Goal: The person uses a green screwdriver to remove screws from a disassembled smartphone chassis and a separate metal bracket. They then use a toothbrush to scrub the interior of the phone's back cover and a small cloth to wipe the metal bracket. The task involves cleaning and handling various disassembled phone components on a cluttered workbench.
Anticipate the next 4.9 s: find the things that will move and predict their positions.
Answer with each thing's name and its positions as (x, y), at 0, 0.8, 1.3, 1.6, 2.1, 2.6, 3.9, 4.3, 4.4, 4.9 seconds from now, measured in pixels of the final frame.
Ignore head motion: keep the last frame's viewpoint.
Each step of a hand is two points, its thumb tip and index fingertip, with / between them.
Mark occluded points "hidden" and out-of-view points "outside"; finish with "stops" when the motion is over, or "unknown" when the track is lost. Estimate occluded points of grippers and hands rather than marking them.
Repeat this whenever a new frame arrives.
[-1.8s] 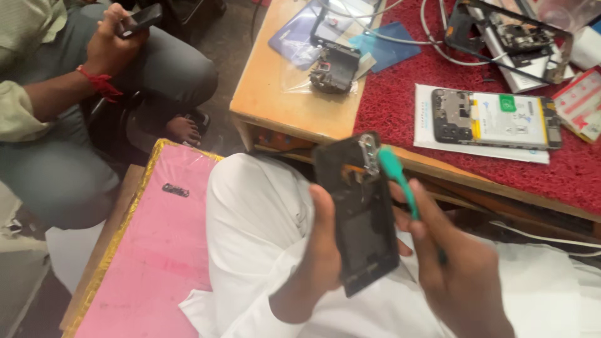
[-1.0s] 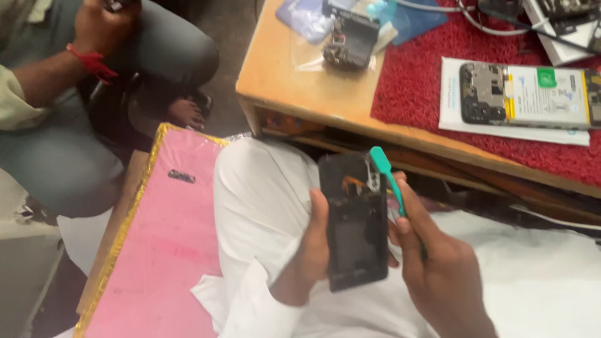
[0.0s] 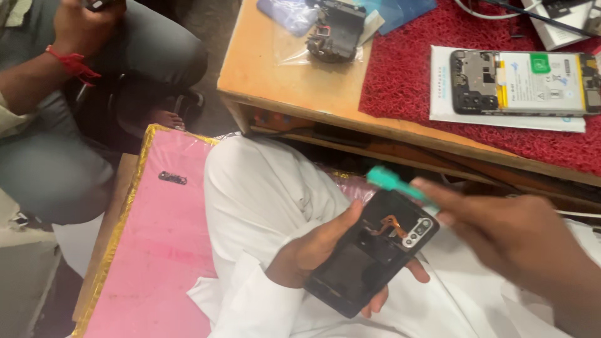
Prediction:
black phone back cover: (372, 252) (370, 224) (359, 210) (368, 209) (377, 213) (388, 209) outside outside (258, 8) (287, 34)
green toothbrush: (427, 200) (376, 250) (404, 236) (411, 228) (402, 236) (409, 237) hidden (542, 220) (538, 221) (542, 226)
left hand: (356, 198)/(407, 236) (332, 181)/(377, 163) (308, 173)/(351, 142) (311, 174)/(355, 135) (321, 180)/(363, 141) (328, 181)/(381, 140) (209, 49)/(235, 9) outside outside outside
right hand: (453, 221)/(439, 179) (391, 289)/(381, 246) (417, 289)/(404, 247) (422, 276)/(416, 232) (417, 262)/(411, 243) (411, 277)/(412, 240) unknown

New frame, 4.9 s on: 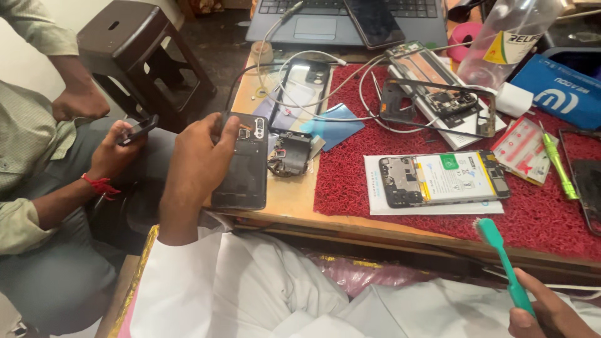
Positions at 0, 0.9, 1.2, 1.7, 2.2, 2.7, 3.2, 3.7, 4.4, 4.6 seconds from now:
green toothbrush: (512, 279) (534, 289) (546, 285) (467, 186) (397, 133) (386, 152) (383, 150) (396, 219) (388, 248) (380, 229)
hollow black phone frame with blue edge: (437, 108) (435, 109) (431, 108) (326, 196) (320, 193) (338, 156) (334, 148) (358, 142) (367, 140) (365, 137)
open phone chassis with white battery on white paper: (443, 178) (443, 178) (443, 178) (431, 185) (399, 139) (420, 151) stops
left hand: (235, 122)/(223, 125) (388, 100)/(368, 83) (384, 98)/(379, 75) (256, 196)/(249, 163) (262, 192)/(261, 164) (325, 159)/(302, 108) (303, 162)/(345, 128) (329, 173)/(367, 138) (345, 175)/(373, 143) (346, 177)/(372, 143)
right hand: (513, 314)/(524, 279) (531, 324)/(544, 285) (544, 326)/(557, 289) (448, 225)/(476, 170) (385, 164)/(409, 129) (368, 175)/(366, 168) (378, 166)/(399, 133) (393, 245)/(395, 211) (399, 262)/(397, 224) (389, 263)/(388, 225)

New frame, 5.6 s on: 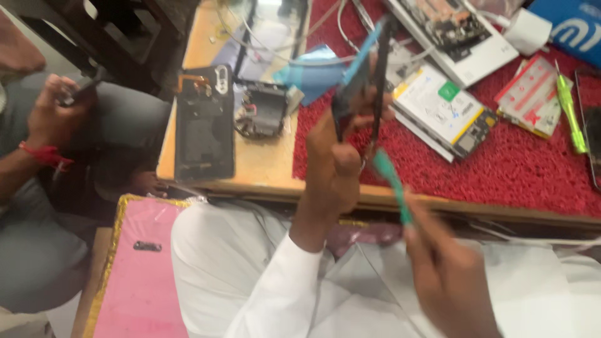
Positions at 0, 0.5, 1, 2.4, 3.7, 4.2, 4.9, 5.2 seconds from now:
green toothbrush: (404, 208) (380, 228) (379, 230) (389, 210) (377, 230) (382, 187) (385, 166) (376, 174)
hollow black phone frame with blue edge: (362, 94) (339, 87) (348, 92) (392, 92) (344, 86) (349, 82) (343, 124) (327, 107)
left hand: (340, 158)/(370, 86) (317, 133)/(361, 81) (331, 139)/(368, 86) (390, 160)/(381, 84) (335, 146)/(347, 63) (345, 137)/(351, 66) (347, 187)/(304, 127) (311, 151)/(288, 113)
right hand: (401, 237)/(402, 196) (387, 223)/(395, 188) (393, 216)/(397, 178) (383, 232)/(389, 190) (381, 244)/(387, 197) (388, 215)/(397, 176) (365, 179)/(387, 147) (375, 188)/(375, 151)

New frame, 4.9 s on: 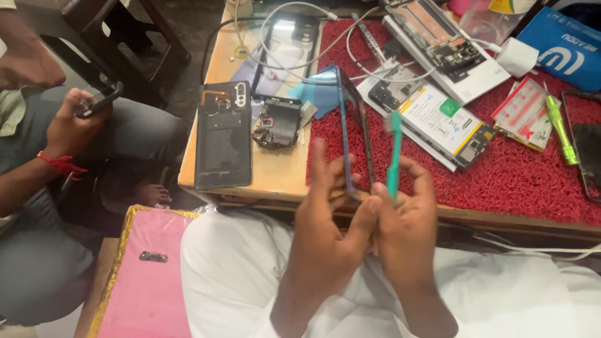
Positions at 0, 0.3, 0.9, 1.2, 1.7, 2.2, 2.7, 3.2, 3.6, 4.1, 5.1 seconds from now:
green toothbrush: (393, 174) (384, 182) (365, 189) (362, 195) (373, 225) (393, 206) (398, 207) (383, 176) (377, 196) (369, 182) (384, 193)
hollow black phone frame with blue edge: (355, 134) (340, 119) (334, 101) (333, 98) (295, 172) (304, 168) (349, 111) (355, 106) (343, 103) (335, 108) (344, 106)
left hand: (363, 190)/(320, 137) (325, 159)/(304, 124) (316, 151)/(302, 123) (315, 149)/(302, 122) (261, 182)/(250, 135) (266, 160)/(259, 113) (315, 120)/(305, 58) (380, 120)/(370, 86) (372, 118)/(373, 82) (362, 124)/(360, 84) (365, 122)/(366, 85)
right hand: (375, 185)/(393, 157) (384, 194)/(383, 160) (384, 195)/(369, 156) (385, 204)/(370, 166) (389, 252)/(379, 207) (393, 241)/(385, 193) (398, 228)/(394, 187) (382, 198)/(387, 167) (382, 222)/(383, 182) (376, 221)/(376, 180) (385, 207)/(382, 172)

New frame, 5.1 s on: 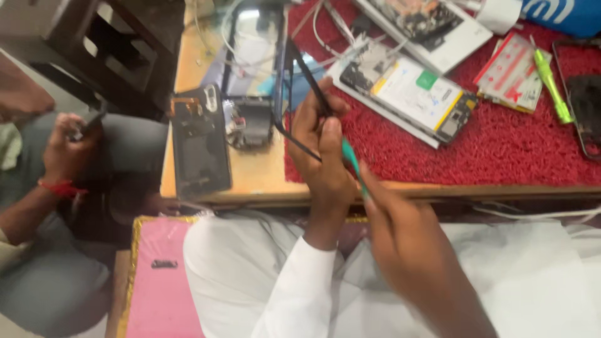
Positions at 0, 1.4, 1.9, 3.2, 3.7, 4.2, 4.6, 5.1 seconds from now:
green toothbrush: (364, 190) (409, 174) (375, 171) (343, 216) (346, 208) (349, 206) (384, 179) (362, 205)
hollow black phone frame with blue edge: (306, 108) (288, 121) (332, 123) (325, 110) (328, 118) (328, 115) (326, 111) (328, 123)
left hand: (329, 121)/(326, 82) (289, 120)/(315, 90) (340, 189)/(312, 147) (288, 162)/(296, 154) (289, 165)/(295, 154) (288, 164)/(295, 148) (287, 162)/(295, 145) (288, 168)/(293, 143)
right hand: (366, 203)/(361, 167) (401, 192)/(400, 173) (363, 184)/(357, 200) (354, 229)/(352, 190) (365, 231)/(351, 196) (361, 233)/(350, 201) (389, 202)/(385, 175) (408, 195)/(404, 163)

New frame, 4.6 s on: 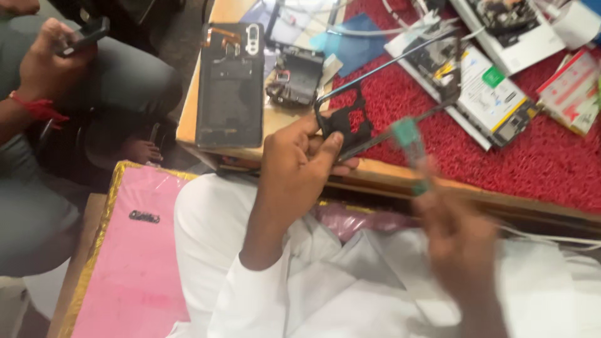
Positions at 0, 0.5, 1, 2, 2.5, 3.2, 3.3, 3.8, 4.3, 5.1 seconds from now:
green toothbrush: (419, 180) (388, 202) (475, 182) (512, 148) (426, 134) (438, 140) stops
hollow black phone frame with blue edge: (391, 94) (388, 107) (387, 116) (343, 181) (219, 134) (230, 94) (231, 99) (236, 86) stops
left hand: (340, 139)/(350, 123) (339, 146)/(348, 120) (335, 147)/(336, 107) (286, 185)/(284, 160) (144, 151)/(155, 145) (214, 116)/(164, 113) (212, 125)/(161, 119) (265, 214)/(255, 188) (264, 217)/(266, 206) (269, 219)/(270, 205)
right hand: (425, 205)/(423, 177) (444, 201)/(449, 169) (475, 202)/(490, 164) (508, 151)/(522, 109) (420, 147)/(420, 110) outside outside (400, 230)/(409, 209) (394, 218)/(409, 197) (383, 203)/(400, 204)

